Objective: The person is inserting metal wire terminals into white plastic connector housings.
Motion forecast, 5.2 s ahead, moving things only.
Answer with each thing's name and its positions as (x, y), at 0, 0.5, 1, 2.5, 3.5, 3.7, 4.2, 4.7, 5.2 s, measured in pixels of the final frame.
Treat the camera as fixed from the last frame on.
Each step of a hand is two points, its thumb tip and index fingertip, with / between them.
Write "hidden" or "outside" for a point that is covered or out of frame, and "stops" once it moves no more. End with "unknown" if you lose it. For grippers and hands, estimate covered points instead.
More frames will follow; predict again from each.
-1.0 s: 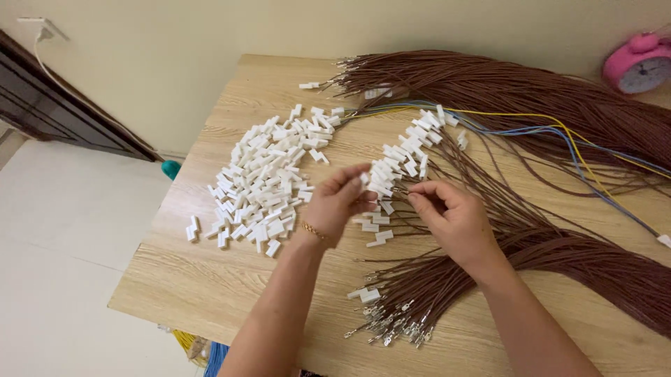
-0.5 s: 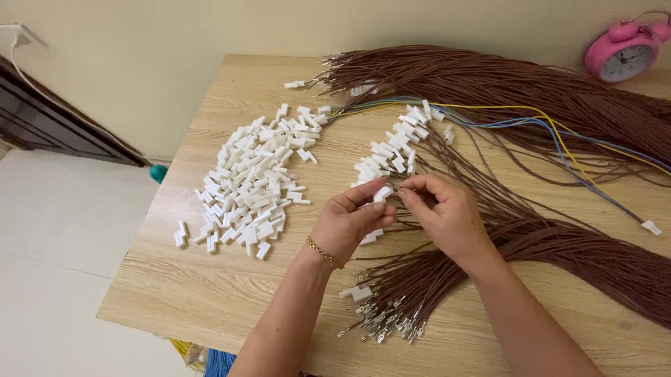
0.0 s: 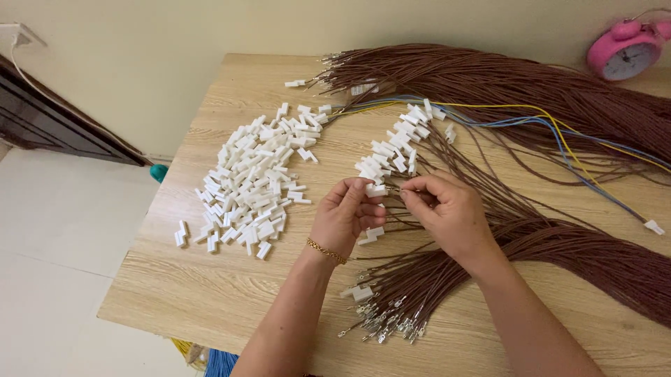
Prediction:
white plastic connector housing: (375, 191) (374, 193) (375, 194) (366, 169) hidden hidden hidden hidden hidden
white plastic connector housing: hidden hidden hidden hidden hidden hidden (347, 197) (375, 202) (374, 202)
left hand: (357, 184)/(368, 186) (356, 182)/(369, 185) (357, 182)/(371, 186) (365, 154)/(365, 155) (317, 156)/(297, 157) (305, 159)/(300, 159) (340, 195)/(347, 188) (371, 209)/(378, 197) (367, 200)/(372, 188)
right hand: (406, 195)/(406, 187) (404, 198)/(406, 194) (402, 201)/(406, 198) (378, 260)/(383, 248) (402, 218)/(403, 202) (407, 213)/(408, 204) (412, 214)/(412, 206) (403, 210)/(403, 208) (411, 202)/(406, 199)

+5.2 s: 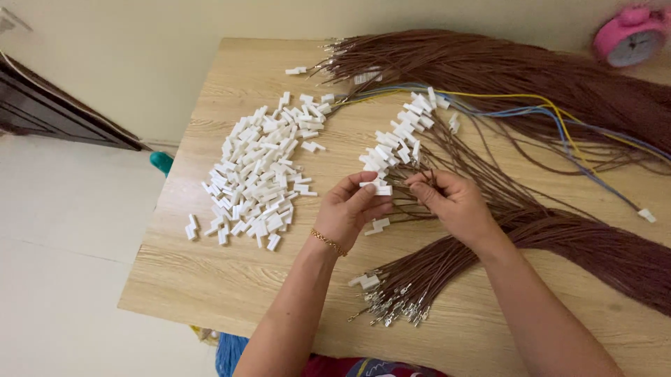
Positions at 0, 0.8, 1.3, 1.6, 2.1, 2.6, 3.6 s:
brown wire with metal terminal: (421, 186) (413, 193) (414, 193) (415, 197) (410, 198) (403, 183) hidden
small bunch of brown wires: (432, 182) (426, 187) (428, 187) (426, 193) (420, 193) (437, 170) (447, 170)
left hand: (371, 187)/(375, 174) (367, 185)/(363, 166) (370, 185)/(366, 170) (373, 186)/(366, 171) (381, 191)/(375, 174) (367, 170)/(352, 152) (328, 152)/(324, 139)
right hand: (414, 187)/(409, 184) (408, 195)/(409, 194) (408, 196)/(412, 194) (407, 199)/(413, 196) (401, 201)/(411, 197) (429, 179)/(425, 173) (433, 184)/(427, 178)

